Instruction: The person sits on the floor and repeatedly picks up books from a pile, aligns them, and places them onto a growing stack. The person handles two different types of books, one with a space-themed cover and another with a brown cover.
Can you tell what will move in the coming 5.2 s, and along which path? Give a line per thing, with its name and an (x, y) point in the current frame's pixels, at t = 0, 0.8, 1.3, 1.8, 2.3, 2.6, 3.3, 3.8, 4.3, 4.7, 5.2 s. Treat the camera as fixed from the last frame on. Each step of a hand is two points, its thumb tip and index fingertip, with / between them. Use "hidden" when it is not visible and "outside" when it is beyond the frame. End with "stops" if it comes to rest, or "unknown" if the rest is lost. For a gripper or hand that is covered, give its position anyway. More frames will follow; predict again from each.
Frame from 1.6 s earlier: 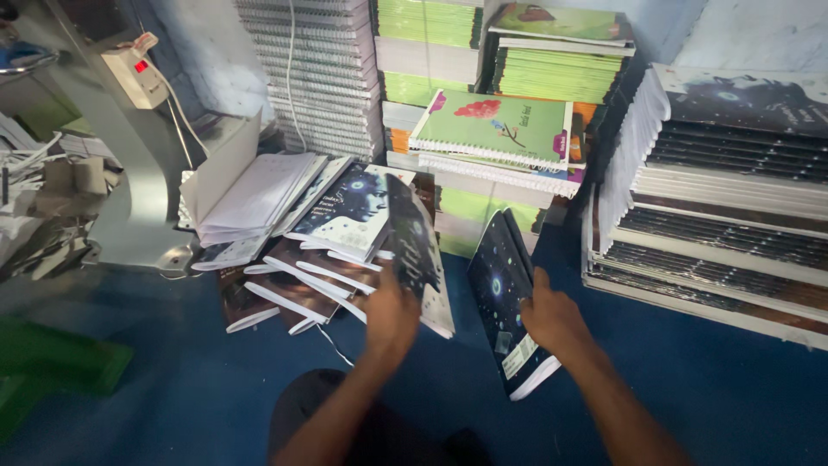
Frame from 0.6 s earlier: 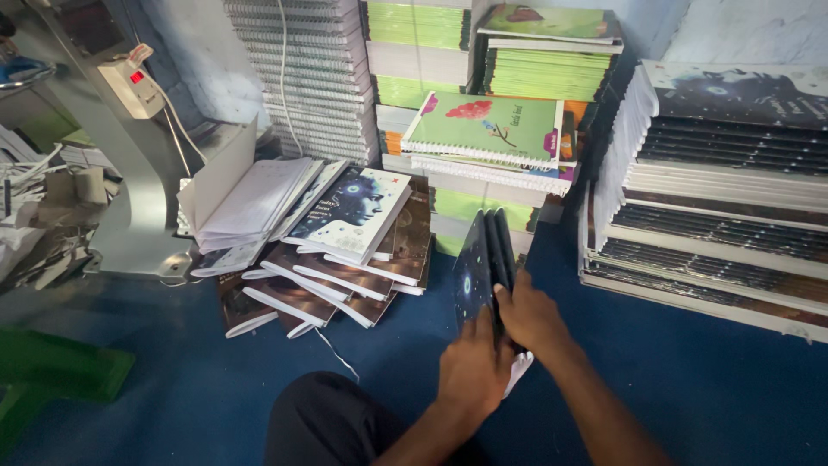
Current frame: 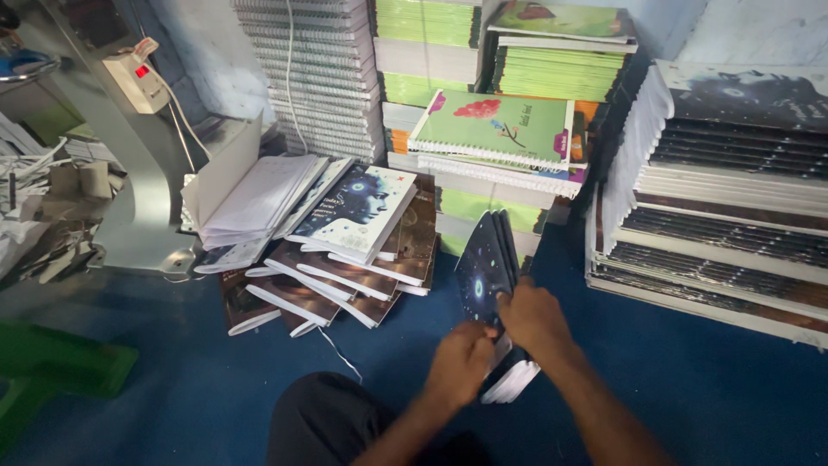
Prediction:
space-themed notebook: (480, 295) (489, 308) (490, 309) (490, 310) (490, 309) (489, 308) hidden hidden hidden hidden hidden
space-themed notebook: (357, 210) (356, 210) (379, 239) (386, 246) (401, 257) (425, 274) (478, 290) (474, 294) (480, 300) (481, 306) (482, 306)
brown notebook: hidden hidden (338, 205) (338, 205) (338, 205) (338, 205) (338, 205) (338, 205) (338, 205) (338, 205) (362, 203)
left hand: (484, 336)/(492, 329) (378, 279)/(356, 237) (410, 288)/(396, 281) (363, 284)/(324, 267) (383, 298)/(373, 272) (411, 316)/(397, 289) (480, 342)/(469, 314) (505, 353)/(486, 324) (472, 330)/(485, 327) (453, 307)/(458, 302) (381, 267)/(354, 221)
right hand: (502, 293)/(524, 293) (509, 299)/(532, 302) (512, 299)/(533, 304) (510, 298)/(533, 301) (513, 300)/(533, 302) (510, 297)/(533, 297) (505, 295)/(530, 298) (495, 281)/(524, 300) (492, 309)/(529, 299) (495, 308)/(530, 300) (500, 310)/(535, 302)

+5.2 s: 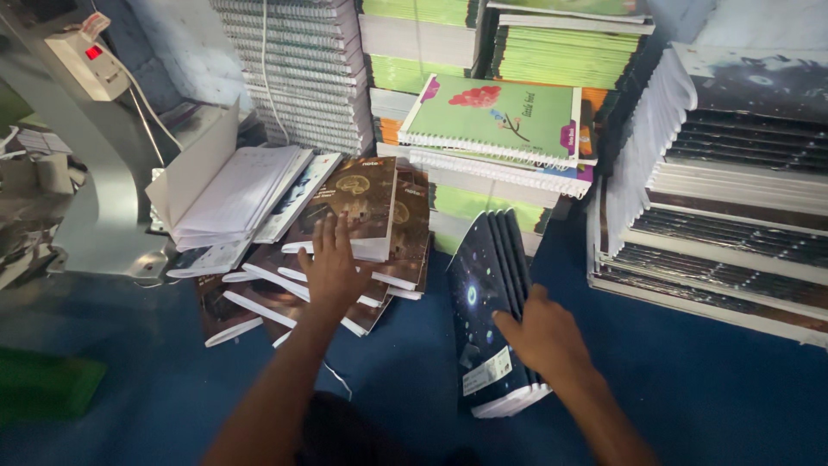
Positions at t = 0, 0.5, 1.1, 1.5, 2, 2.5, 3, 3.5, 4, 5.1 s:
brown notebook: (348, 207) (351, 222) (368, 254) (377, 260) (390, 274) (425, 337) (466, 337) (476, 336) (476, 343) (463, 318)
brown notebook: (406, 243) (406, 243) (406, 243) (406, 243) (406, 243) (406, 243) (406, 243) (406, 243) (406, 243) (374, 227)
left hand: (371, 267)/(341, 218) (392, 289)/(366, 255) (414, 312)/(386, 281) (362, 289)/(326, 266) (376, 303)/(339, 275) (415, 336)/(397, 281) (468, 319)/(443, 274) (500, 316)/(456, 276) (502, 325)/(459, 284) (341, 257)/(321, 233)
right hand: (498, 315)/(535, 305) (498, 314)/(536, 305) (499, 313)/(533, 304) (497, 310)/(534, 301) (498, 311)/(533, 301) (496, 308)/(534, 297) (494, 307)/(531, 296) (500, 303)/(508, 291) (493, 279)/(526, 295) (506, 309)/(549, 306)

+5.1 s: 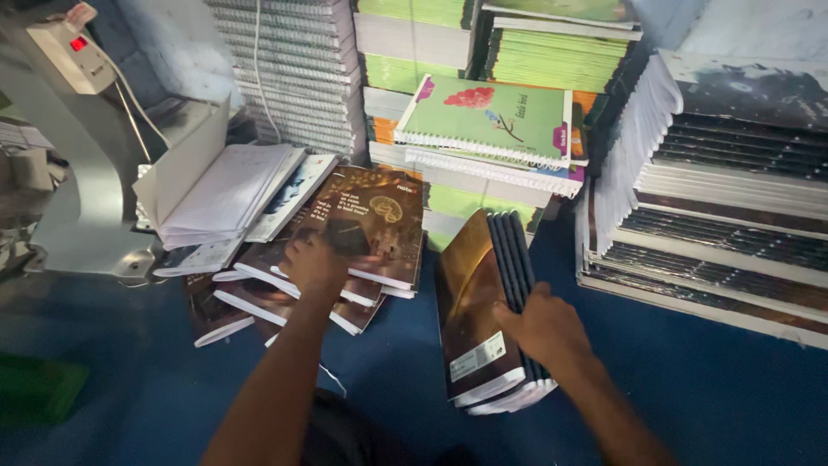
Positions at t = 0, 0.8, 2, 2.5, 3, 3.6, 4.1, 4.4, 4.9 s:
bundle of notebooks: (495, 311) (491, 308) (484, 306) (478, 307) (473, 309) (471, 309) (528, 301) stops
brown notebook: (472, 311) (471, 310) (467, 288) (467, 300) hidden hidden hidden hidden hidden
brown notebook: (366, 227) (384, 257) (453, 299) (452, 308) hidden hidden hidden hidden hidden
left hand: (333, 256)/(312, 232) (374, 284)/(350, 239) (480, 356)/(448, 313) (486, 253)/(442, 212) (501, 269)/(444, 242) (484, 295)/(455, 251) (485, 319)/(477, 260) (461, 332)/(452, 266) (457, 317)/(450, 260)
right hand: (498, 307)/(539, 304) (490, 301)/(532, 299) (474, 294)/(517, 294) (472, 292)/(515, 293) (464, 314)/(476, 292) (505, 316)/(501, 307) (559, 319)/(559, 288) (551, 331)/(553, 305) (550, 326)/(558, 303)

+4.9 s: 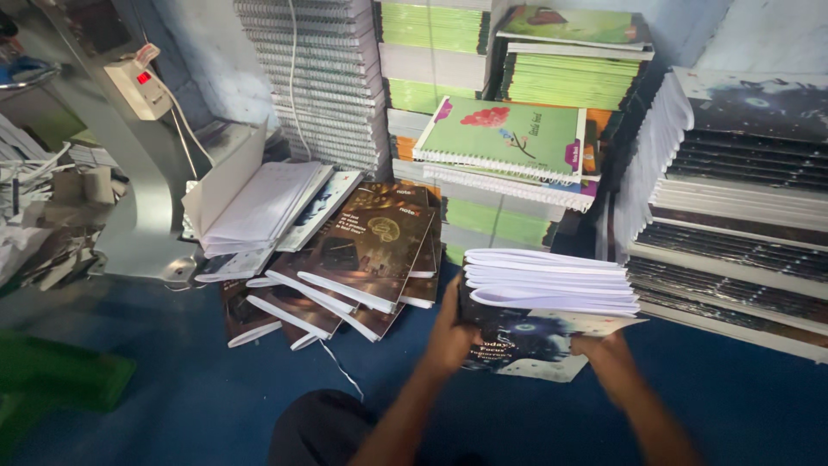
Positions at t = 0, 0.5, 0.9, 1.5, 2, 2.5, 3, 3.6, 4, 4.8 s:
left hand: (474, 328)/(467, 272) (475, 325)/(477, 282) (474, 323)/(478, 280) (475, 313)/(463, 253) (456, 259)/(470, 269) (454, 250)/(470, 265) (454, 250)/(464, 268) (452, 263)/(465, 259) (506, 339)/(458, 281) (502, 333)/(474, 293)
right hand: (570, 342)/(579, 319) (588, 302)/(623, 232) (489, 317)/(518, 231) (488, 314)/(525, 263) (491, 313)/(526, 269) (498, 308)/(522, 265) (553, 321)/(587, 265) (569, 323)/(573, 306) (570, 323)/(574, 308) (574, 340)/(574, 319)

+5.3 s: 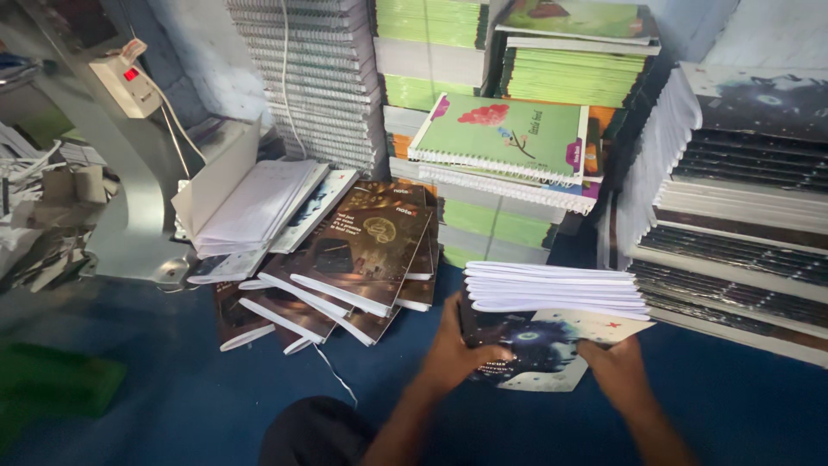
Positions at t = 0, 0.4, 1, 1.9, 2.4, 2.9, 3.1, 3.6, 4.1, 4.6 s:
bundle of notebooks: (549, 324) (545, 321) (548, 324) (549, 327) (552, 328) (562, 323) (580, 319) (740, 278) outside outside
left hand: (507, 357)/(472, 293) (482, 379)/(461, 308) (482, 370)/(462, 320) (507, 349)/(478, 311) (511, 340)/(489, 284) (523, 310)/(521, 265) (543, 300)/(547, 271) (556, 182)/(585, 222) (728, 122)/(715, 147) (705, 93)/(687, 106)
right hand: (580, 344)/(579, 320) (577, 343)/(575, 321) (582, 347)/(579, 320) (575, 355)/(573, 320) (582, 359)/(591, 324) (595, 372)/(592, 332) (615, 371)/(618, 342) (801, 348)/(781, 318) outside outside

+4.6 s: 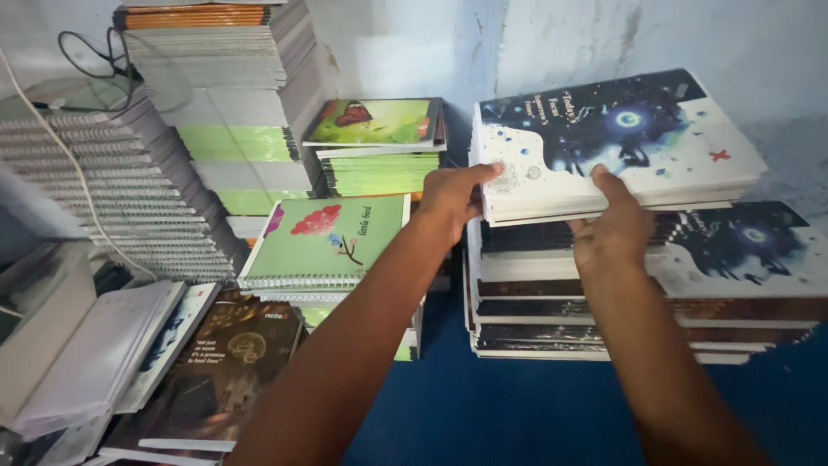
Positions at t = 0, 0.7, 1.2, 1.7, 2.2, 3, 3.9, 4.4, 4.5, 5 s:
bundle of notebooks: (608, 145) (592, 157) (590, 162) (591, 163) (592, 163) (564, 155) stops
brown notebook: (217, 378) (217, 378) (217, 378) (217, 378) (217, 378) (217, 378) (217, 378) (229, 382) (231, 385) (272, 399)
left hand: (497, 169)/(492, 176) (491, 171)/(487, 169) (492, 166)/(468, 169) (540, 269)/(529, 212) (541, 284)/(522, 220) (473, 314)/(467, 257) (312, 412)/(318, 386) (303, 422)/(257, 384) (312, 425)/(263, 388) (263, 428)/(231, 427)
right hand: (598, 170)/(613, 165) (602, 173)/(608, 199) (602, 211)/(645, 180) (552, 250)/(610, 210) (538, 259)/(610, 211) (503, 291)/(537, 242) (430, 396)/(448, 367) (427, 421)/(445, 392) (431, 423)/(447, 396) (440, 429)/(451, 404)

